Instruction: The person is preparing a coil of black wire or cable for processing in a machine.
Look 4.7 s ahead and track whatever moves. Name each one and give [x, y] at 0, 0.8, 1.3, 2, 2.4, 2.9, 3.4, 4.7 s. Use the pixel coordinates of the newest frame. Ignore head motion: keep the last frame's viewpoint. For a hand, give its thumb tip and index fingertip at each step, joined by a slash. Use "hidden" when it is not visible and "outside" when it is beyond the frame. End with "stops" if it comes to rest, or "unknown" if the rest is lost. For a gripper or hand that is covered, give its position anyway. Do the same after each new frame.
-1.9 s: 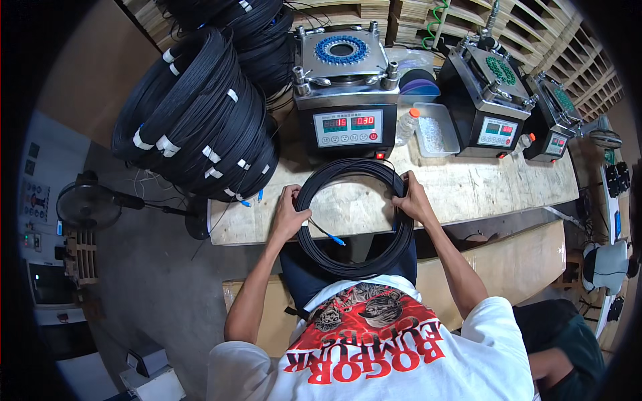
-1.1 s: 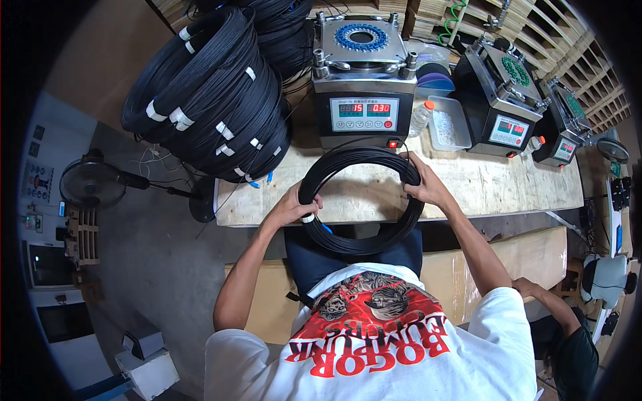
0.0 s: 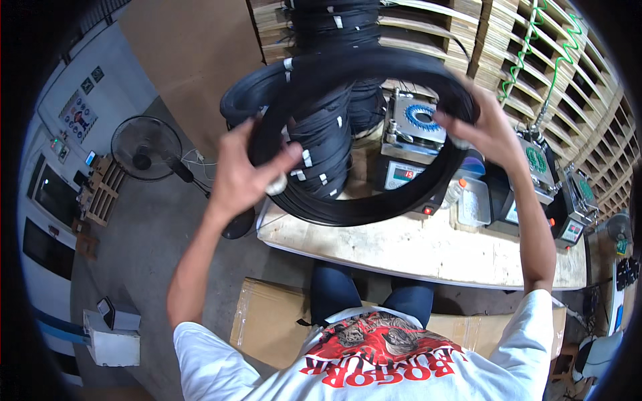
black cable coil with blue connectors: [361, 135] [290, 72] [284, 75] [285, 77] [285, 78] [283, 78] [283, 78] hidden
left hand: [293, 151]/[278, 137] [252, 74]/[244, 76] [246, 77]/[241, 78] [245, 91]/[238, 81] [244, 92]/[242, 81] [239, 86]/[237, 69] [239, 86]/[237, 68] [472, 27]/[470, 20]
right hand: [436, 120]/[437, 70] [326, 57]/[331, 47] [317, 58]/[321, 51] [318, 63]/[322, 43] [315, 66]/[323, 49] [318, 60]/[322, 52] [323, 58]/[324, 52] [499, 42]/[496, 52]

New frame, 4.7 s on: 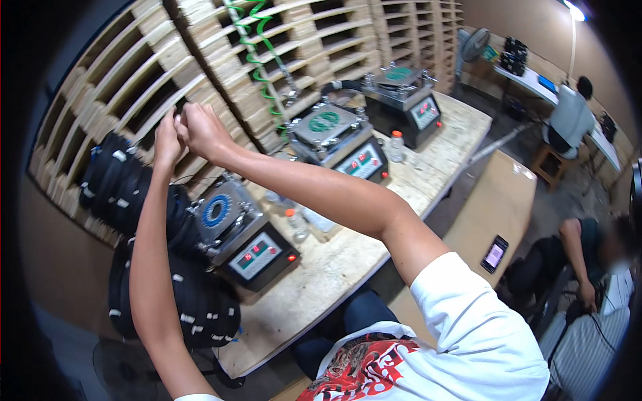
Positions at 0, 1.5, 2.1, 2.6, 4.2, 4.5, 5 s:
black cable coil with blue connectors: hidden [401, 80] [401, 80] [401, 80] [421, 65] [430, 48] [428, 29]
left hand: [175, 115]/[174, 106] [341, 42]/[337, 40] [368, 60]/[365, 63] [389, 65]/[387, 68] [420, 55]/[405, 51] [424, 41]/[405, 37] [415, 19]/[400, 24]
right hand: [178, 119]/[188, 124] [376, 23]/[378, 26] [439, 61]/[438, 63] [430, 69]/[430, 71] [420, 44]/[420, 50] [442, 59]/[440, 65] [441, 29]/[439, 36]

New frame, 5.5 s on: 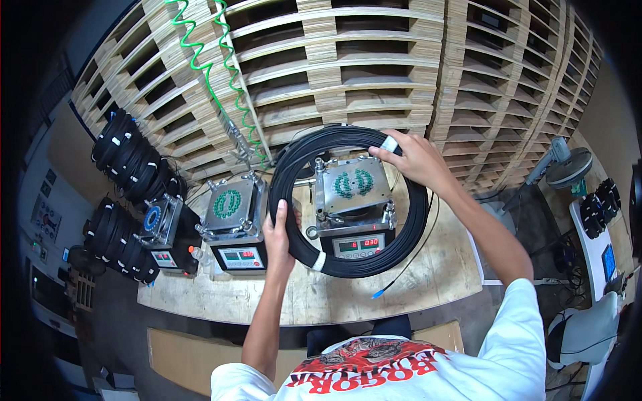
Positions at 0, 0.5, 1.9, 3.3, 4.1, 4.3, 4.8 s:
black cable coil with blue connectors: [349, 202] [358, 220] [359, 220] [355, 224] stops
left hand: [283, 202]/[294, 208] [299, 221]/[301, 224] [304, 176]/[322, 186] [309, 187]/[317, 183] [305, 203]/[304, 199] [305, 208]/[287, 196] [278, 269]/[290, 258]
right hand: [376, 148]/[385, 137] [361, 178]/[367, 158] [382, 173]/[380, 172] [379, 169]/[383, 176] [399, 179]/[398, 180] [400, 184]/[399, 185] [415, 226]/[416, 211]

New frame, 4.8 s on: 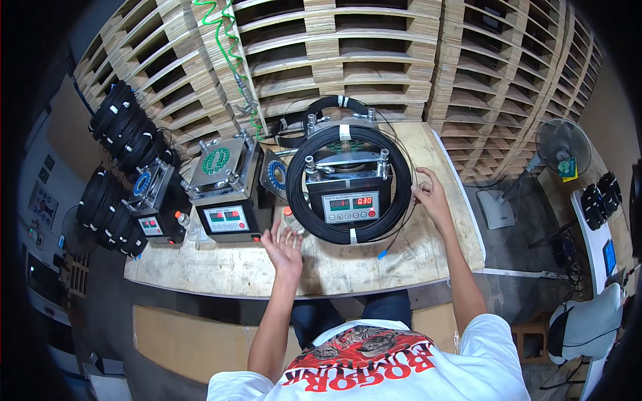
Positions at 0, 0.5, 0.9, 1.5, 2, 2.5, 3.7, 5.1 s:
left hand: [265, 230]/[279, 220] [278, 188]/[278, 178] [280, 183]/[281, 171] [292, 218]/[295, 206] [296, 254]/[301, 243] [340, 234]/[335, 235] [354, 207]/[356, 202] [341, 194]/[341, 203]
right hand: [414, 187]/[415, 173] [413, 189]/[413, 181] [411, 194]/[413, 182] [409, 242]/[406, 234] [405, 254]/[399, 244] [352, 229]/[341, 218] [355, 229]/[350, 226] [368, 227]/[362, 234]

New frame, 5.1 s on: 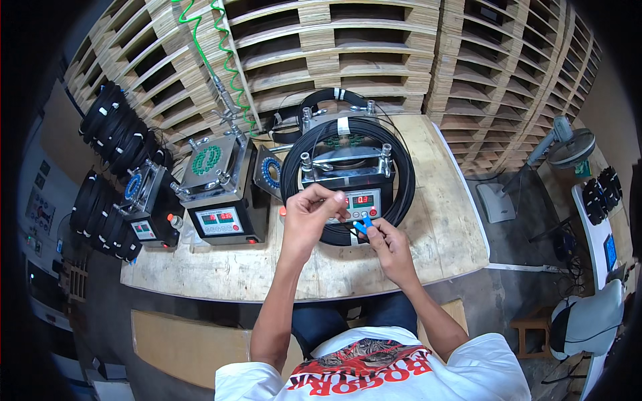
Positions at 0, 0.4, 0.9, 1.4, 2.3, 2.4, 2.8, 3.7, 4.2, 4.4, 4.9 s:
left hand: [340, 194]/[339, 203] [361, 217]/[364, 206] [317, 170]/[318, 177] [225, 218]/[227, 222] [232, 226]/[233, 216] [288, 236]/[290, 224] [353, 234]/[353, 223] [316, 195]/[330, 193] [259, 107]/[260, 113] [312, 95]/[310, 98] [324, 112]/[320, 109]
right hand: [369, 228]/[363, 236] [371, 230]/[363, 237] [373, 233]/[364, 241] [383, 223]/[376, 233] [376, 218]/[367, 229] [373, 219]/[365, 230] [376, 221]/[369, 224] [391, 201]/[381, 211] [389, 98]/[383, 94] [363, 99]/[361, 99] [354, 118]/[353, 113]

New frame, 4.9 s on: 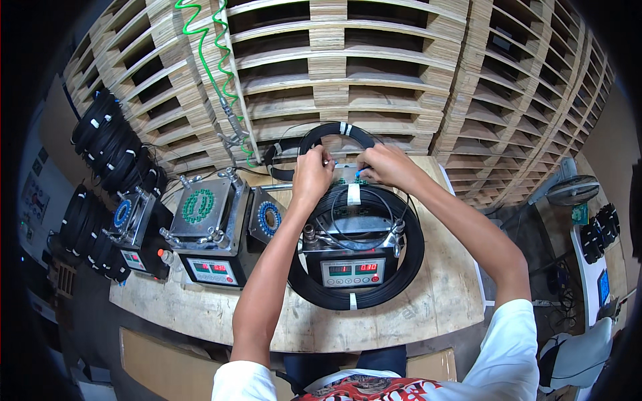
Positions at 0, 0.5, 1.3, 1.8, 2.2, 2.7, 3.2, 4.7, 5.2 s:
left hand: [332, 163]/[327, 158] [331, 168]/[329, 163] [336, 173]/[340, 170] [349, 168]/[352, 166] [342, 169]/[350, 167] [345, 173]/[354, 169] [341, 173]/[345, 170] [331, 176]/[328, 177] [340, 174]/[346, 175]

